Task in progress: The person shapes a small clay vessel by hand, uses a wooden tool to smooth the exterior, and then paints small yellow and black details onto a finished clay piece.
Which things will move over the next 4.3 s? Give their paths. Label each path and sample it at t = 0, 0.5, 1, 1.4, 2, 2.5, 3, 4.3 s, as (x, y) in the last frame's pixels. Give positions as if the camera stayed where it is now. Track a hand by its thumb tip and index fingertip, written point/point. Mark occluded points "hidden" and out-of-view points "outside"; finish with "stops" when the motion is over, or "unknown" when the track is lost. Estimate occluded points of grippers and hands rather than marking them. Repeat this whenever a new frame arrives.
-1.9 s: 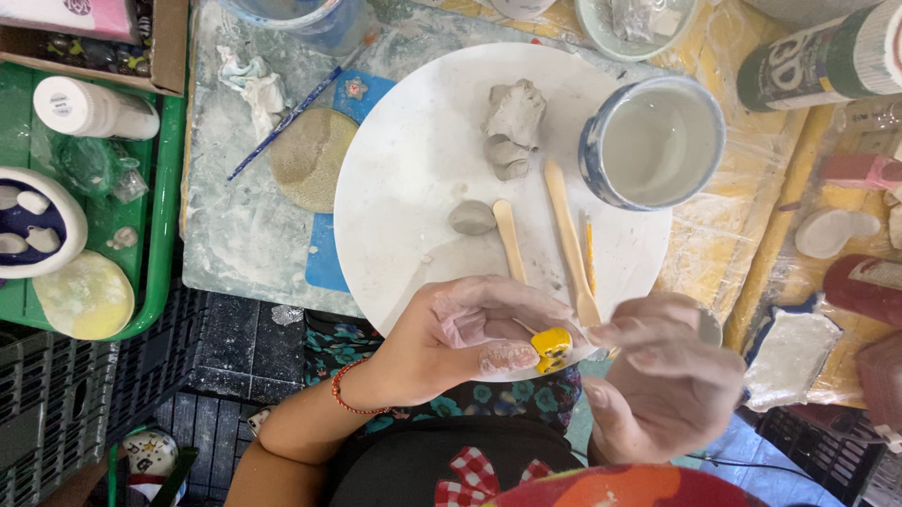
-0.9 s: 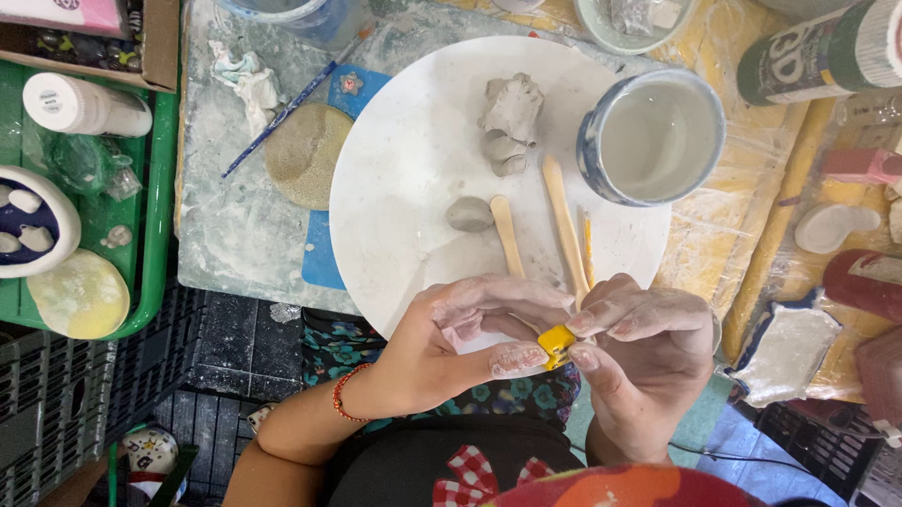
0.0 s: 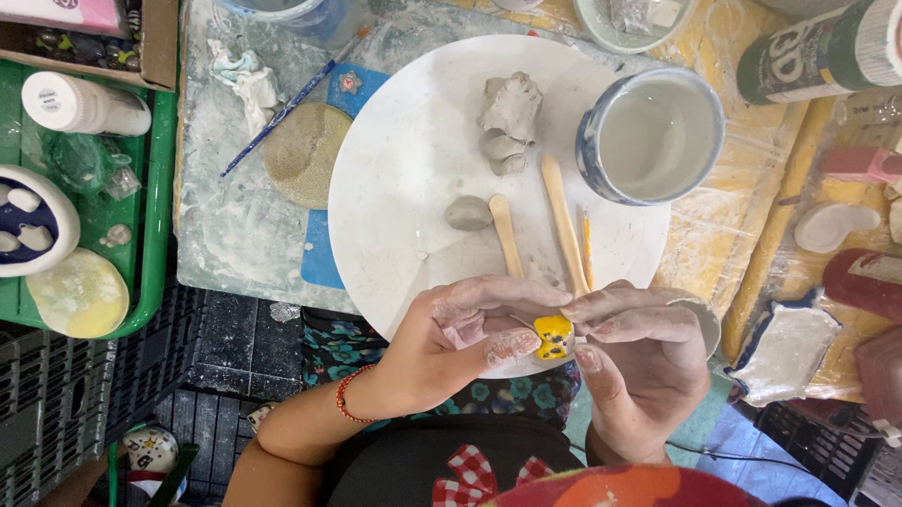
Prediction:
small white candy-like piece: (552, 337) (554, 342) (558, 334) (560, 342) (557, 367) (557, 368) (561, 374) hidden
yellow and black wrapper: (552, 337) (554, 342) (558, 334) (560, 342) (557, 367) (557, 369) (561, 375) hidden
left hand: (523, 344)/(554, 299) (526, 344)/(556, 294) (524, 351)/(554, 303) (527, 362)/(553, 310) (547, 401)/(561, 337) (537, 386)/(548, 348) (538, 381)/(558, 351) (534, 373)/(543, 337)
right hand: (578, 345)/(607, 333) (522, 360)/(595, 318) (525, 353)/(594, 322) (529, 374)/(595, 333) (555, 383)/(565, 332) (576, 377)/(581, 350) (570, 376)/(585, 354) (550, 370)/(588, 367)

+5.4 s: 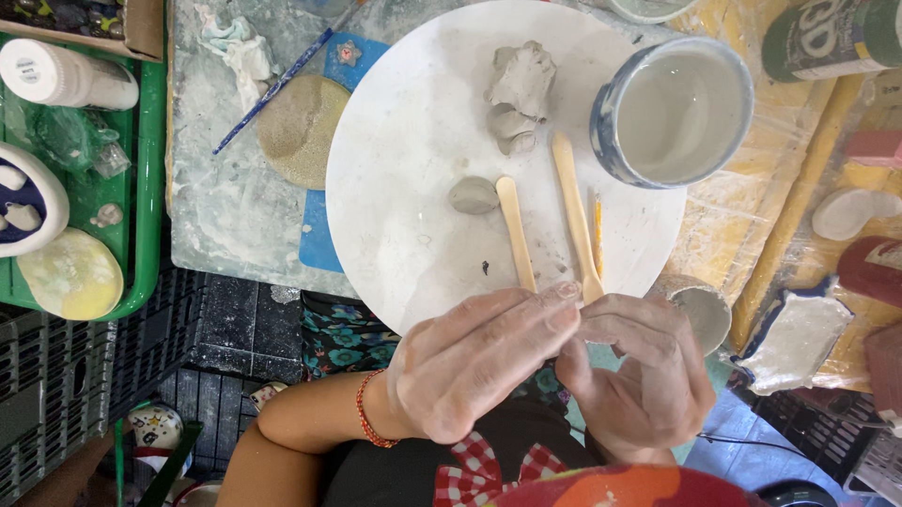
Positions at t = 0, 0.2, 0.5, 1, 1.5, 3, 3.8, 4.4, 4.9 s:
small white candy-like piece: hidden (551, 327) (551, 328) (553, 325) (548, 331) (538, 345) (544, 344) (555, 337) (557, 323)
yellow and black wrapper: hidden (544, 332) (544, 335) (544, 332) (543, 336) (538, 346) (550, 351) (557, 340) (557, 323)
left hand: (556, 339)/(554, 300) (543, 357)/(541, 279) (550, 346)/(532, 264) (549, 348)/(531, 275) (541, 358)/(535, 283) (538, 356)/(541, 305) (531, 350)/(546, 308) (537, 374)/(560, 319) (537, 352)/(555, 297)
right hand: (560, 314)/(594, 316) (562, 317)/(592, 315) (567, 321)/(594, 317) (567, 328)/(591, 316) (546, 350)/(592, 319) (534, 361)/(576, 326) (555, 366)/(572, 347) (552, 380)/(587, 336) (577, 319)/(597, 307)

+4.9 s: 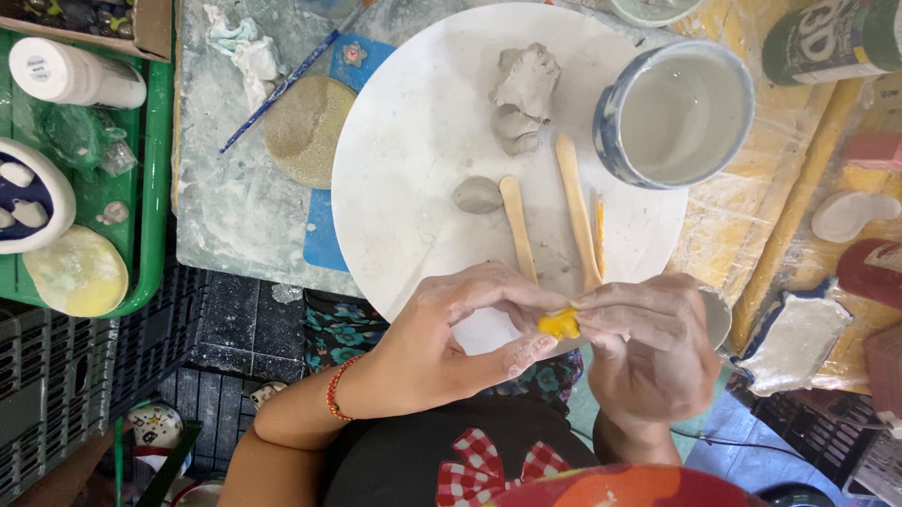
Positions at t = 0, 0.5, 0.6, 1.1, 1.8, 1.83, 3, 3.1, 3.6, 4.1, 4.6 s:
small white candy-like piece: (560, 324) (577, 327) (579, 328) (567, 319) (570, 331) (570, 334) (567, 333) (567, 334) (567, 329) (570, 341) (567, 356)
yellow and black wrapper: (560, 324) (579, 327) (580, 328) (592, 323) (589, 344) (590, 345) (624, 345) (624, 345) (627, 360) (632, 360) (623, 366)
left hand: (539, 353)/(558, 298) (545, 342)/(578, 302) (556, 370)/(584, 305) (553, 330)/(561, 298) (537, 385)/(566, 301) (545, 383)/(572, 303) (557, 370)/(564, 297) (563, 370)/(573, 308) (548, 375)/(567, 297) (551, 351)/(581, 315) (542, 356)/(567, 337)
right hand: (580, 319)/(600, 308) (620, 313)/(623, 309) (616, 318)/(624, 311) (634, 325)/(625, 313) (593, 320)/(607, 310) (592, 319)/(608, 308) (642, 347)/(644, 330) (641, 344)/(641, 326) (650, 374)/(662, 340) (665, 396)/(676, 352) (649, 425)/(664, 342)

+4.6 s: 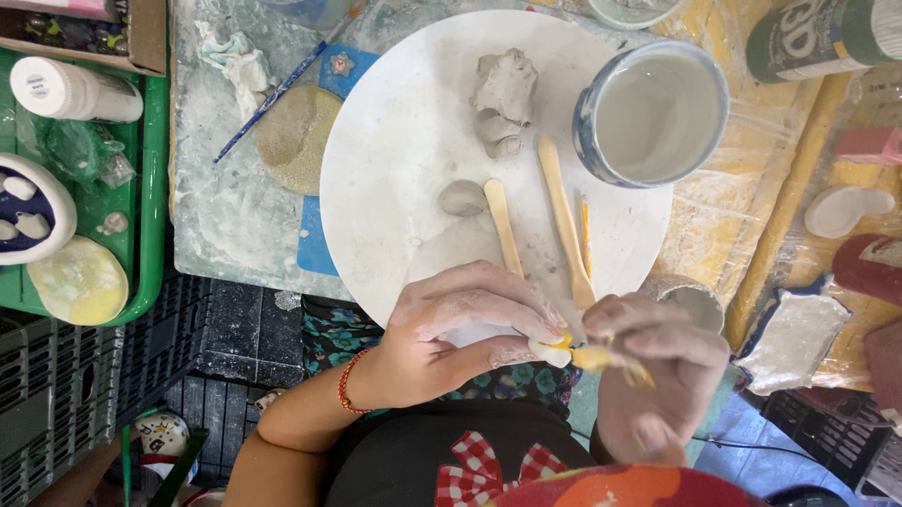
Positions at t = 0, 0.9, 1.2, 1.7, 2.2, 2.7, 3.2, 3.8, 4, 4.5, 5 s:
small white candy-like piece: (550, 351) (544, 331) (542, 322) (540, 326) (542, 331) (541, 311) (542, 317) (525, 327) (521, 331) (527, 325) (522, 322)
yellow and black wrapper: (606, 359) (561, 337) (561, 324) (581, 333) (571, 329) (574, 321) (563, 332) (541, 337) (534, 342) (542, 338) (564, 345)
left hand: (527, 352)/(548, 331) (543, 364)/(550, 293) (538, 352)/(548, 295) (535, 353)/(547, 279) (535, 356)/(528, 264) (523, 341)/(482, 200) (515, 342)/(501, 208) (511, 351)/(510, 213) (509, 356)/(526, 236) (512, 347)/(543, 291) (504, 332)/(531, 306)
right hand: (633, 417)/(647, 335) (562, 326)/(590, 316) (577, 316)/(582, 308) (548, 340)/(579, 308) (571, 323)/(588, 313) (597, 332)/(599, 314) (578, 341)/(613, 326) (533, 347)/(561, 328) (534, 350)/(557, 324) (540, 352)/(565, 328) (557, 345)/(582, 341)

